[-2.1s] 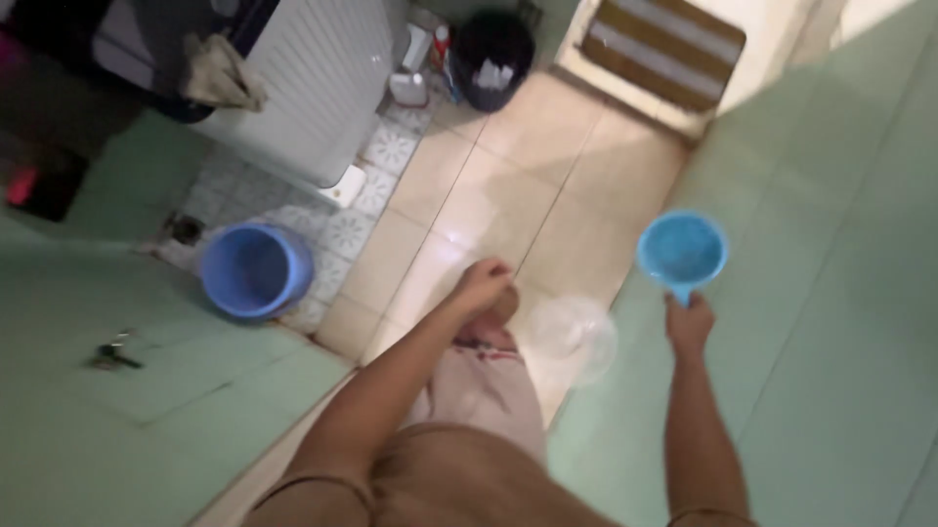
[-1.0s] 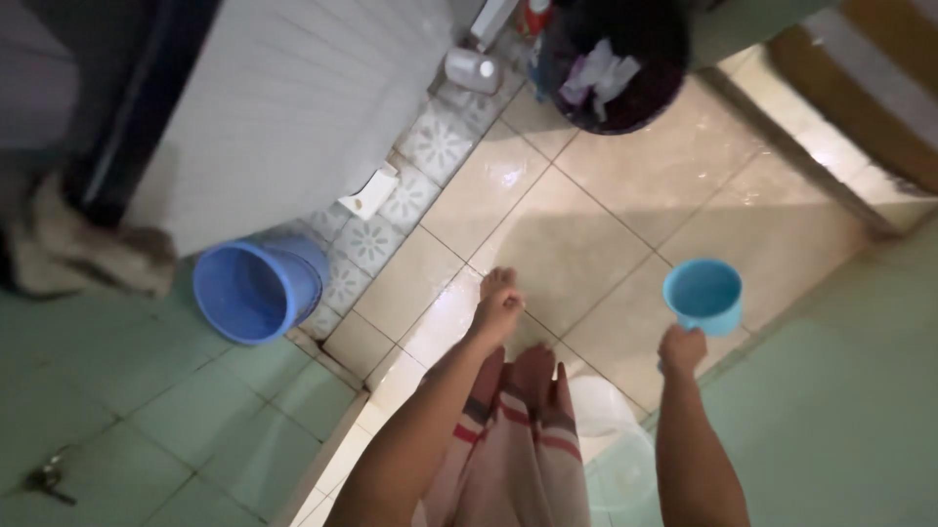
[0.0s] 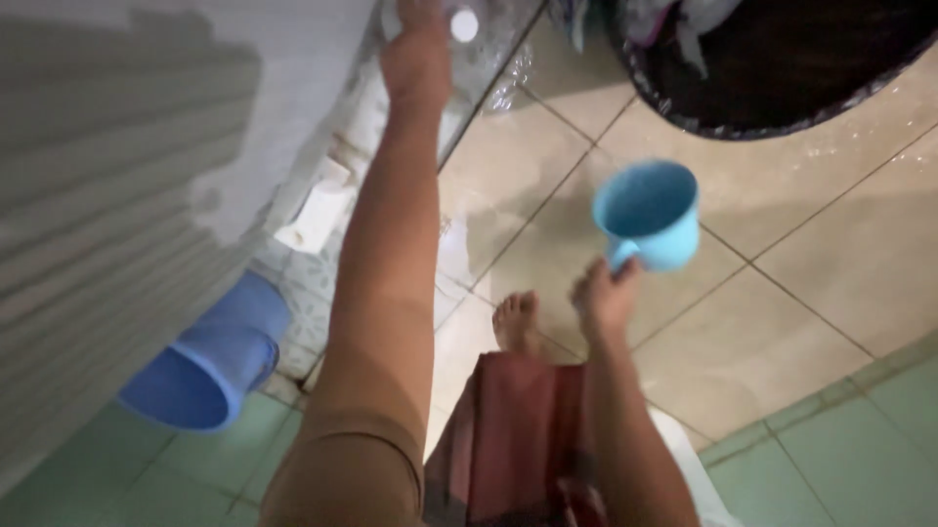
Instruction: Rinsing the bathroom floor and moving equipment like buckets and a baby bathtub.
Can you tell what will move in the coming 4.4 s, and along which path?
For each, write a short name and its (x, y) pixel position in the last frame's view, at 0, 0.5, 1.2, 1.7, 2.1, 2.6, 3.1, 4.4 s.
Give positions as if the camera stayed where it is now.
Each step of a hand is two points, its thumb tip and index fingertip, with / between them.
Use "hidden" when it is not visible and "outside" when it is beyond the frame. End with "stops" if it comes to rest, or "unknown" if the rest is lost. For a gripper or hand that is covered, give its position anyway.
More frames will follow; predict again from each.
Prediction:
light blue water dipper: (648, 217) (710, 252) (714, 258) (718, 313) (763, 362) outside outside outside
small white-capped plastic jug: (447, 21) (377, 209) (452, 188) (551, 92) (539, 72) (511, 68) stops
left hand: (436, 48)/(430, 19) (376, 252)/(352, 234) (446, 231)/(443, 205) (535, 110)/(551, 95) (535, 170)/(561, 113) outside outside outside
right hand: (601, 262)/(612, 260) (654, 303)/(652, 298) (612, 312)/(627, 306) (659, 371)/(668, 368) (704, 425)/(711, 417) outside outside outside

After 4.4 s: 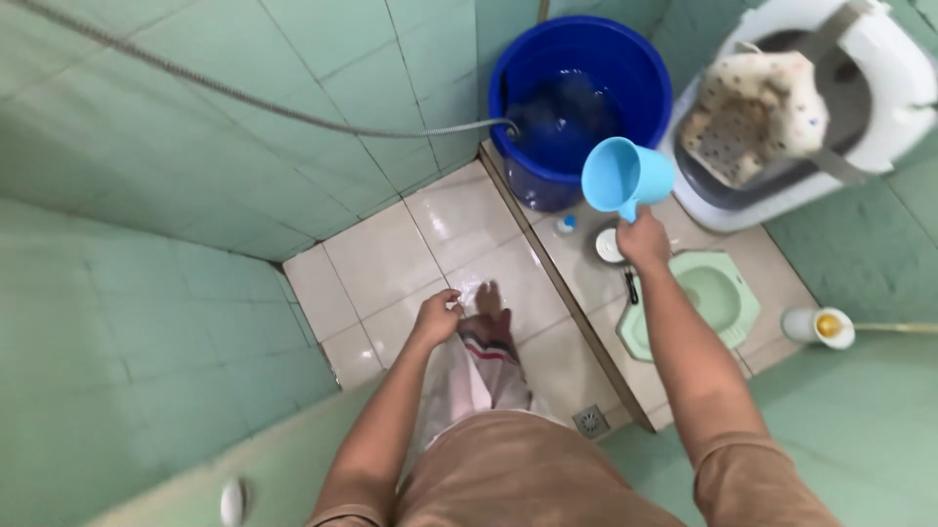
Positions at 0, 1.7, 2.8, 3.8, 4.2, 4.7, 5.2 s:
light blue water dipper: (626, 176) (582, 76) (347, 411) outside outside outside outside
right hand: (623, 219)/(634, 211) (578, 122)/(580, 116) (383, 379)/(393, 365) outside outside outside outside

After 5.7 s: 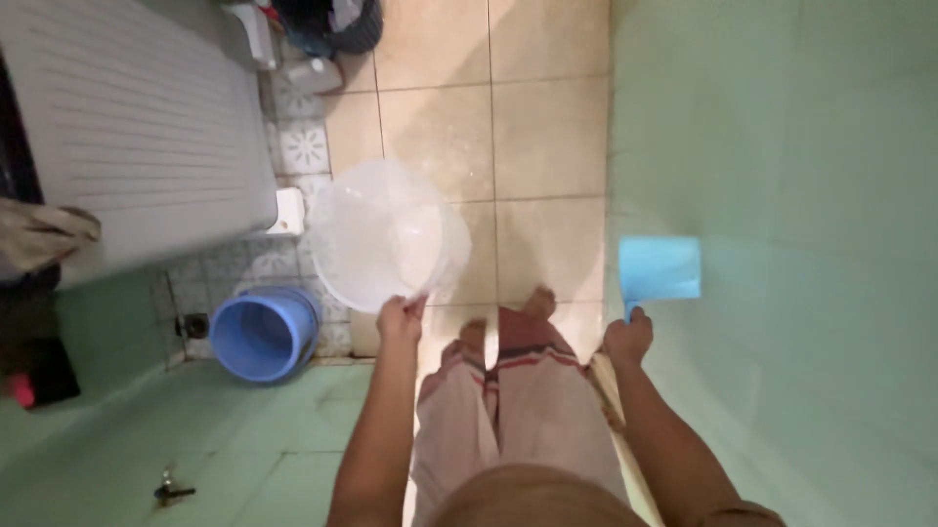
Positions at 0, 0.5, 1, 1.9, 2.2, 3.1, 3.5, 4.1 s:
light blue water dipper: (658, 269) (662, 87) outside (343, 134) (357, 246) (404, 491) outside (339, 525)
translucent plastic bucket: (388, 236) (378, 148) (308, 181) (397, 270) (440, 319) (481, 505) outside (472, 515)
left hand: (405, 296)/(409, 294) (391, 197)/(392, 193) (341, 221)/(339, 222) (430, 297)/(432, 297) (475, 360)/(476, 360) outside outside outside
right hand: (631, 322)/(641, 311) (636, 155)/(641, 154) (529, 27)/(532, 21) (389, 138)/(390, 132) (389, 235)/(390, 235) (413, 472)/(414, 470) outside (353, 514)/(344, 511)

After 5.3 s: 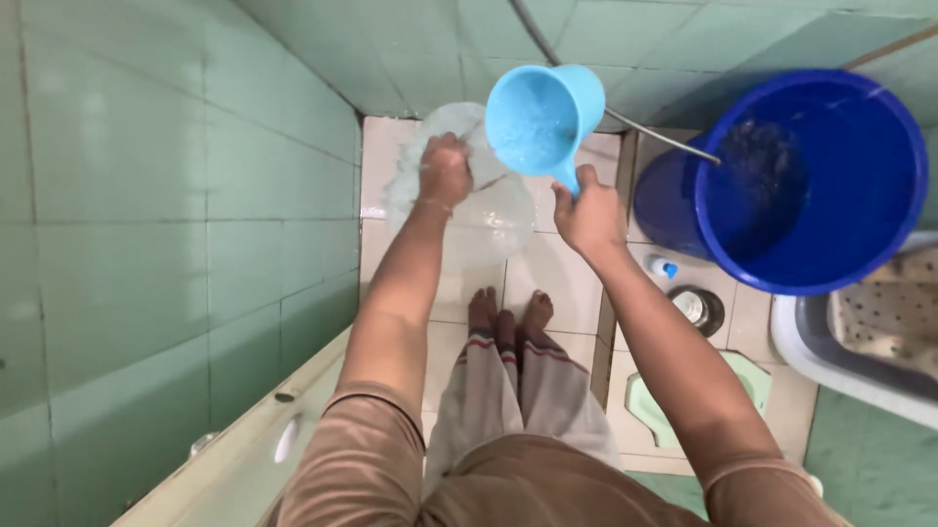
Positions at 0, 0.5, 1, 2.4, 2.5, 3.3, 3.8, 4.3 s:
light blue water dipper: (542, 120) (543, 107) (478, 120) (810, 176) (766, 152) (559, 315) (408, 511) outside
translucent plastic bucket: (466, 190) (419, 187) (439, 192) (509, 179) (517, 210) outside outside outside
left hand: (462, 162)/(471, 151) (389, 163)/(390, 153) (406, 169)/(411, 175) (489, 267)/(491, 273) (494, 283)/(498, 293) outside outside outside
right hand: (560, 190)/(578, 182) (558, 179)/(576, 170) (507, 192)/(523, 187) (768, 210)/(781, 194) (730, 196)/(738, 179) (544, 352)/(535, 348) (449, 520)/(451, 512) outside

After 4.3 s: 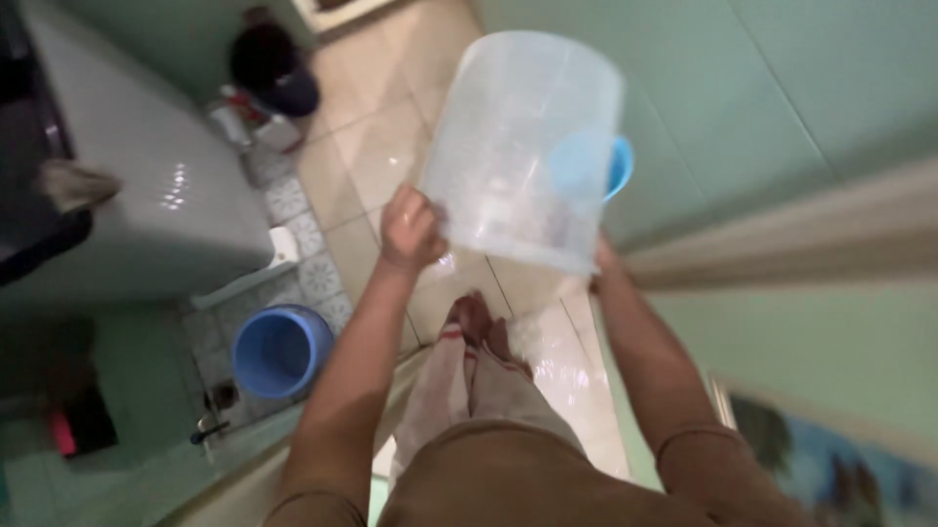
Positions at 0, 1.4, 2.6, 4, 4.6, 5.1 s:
light blue water dipper: (598, 165) (544, 144) (358, 190) outside outside outside
translucent plastic bucket: (520, 149) (488, 163) (498, 146) stops
left hand: (432, 227)/(427, 220) (463, 161)/(447, 156) (393, 281)/(387, 281) outside outside outside
right hand: (570, 214)/(556, 216) (518, 161)/(522, 164) (401, 195)/(404, 197) outside outside outside

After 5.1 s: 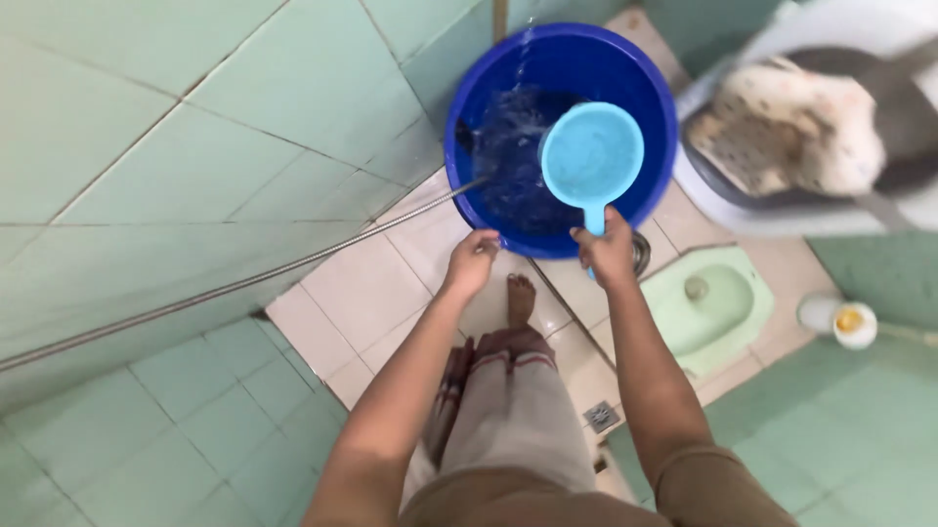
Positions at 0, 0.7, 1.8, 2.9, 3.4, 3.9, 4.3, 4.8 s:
light blue water dipper: (592, 158) outside outside outside outside outside outside outside
left hand: (495, 244)/(498, 236) outside outside outside outside outside outside outside
right hand: (574, 232)/(584, 222) outside outside outside outside outside outside outside

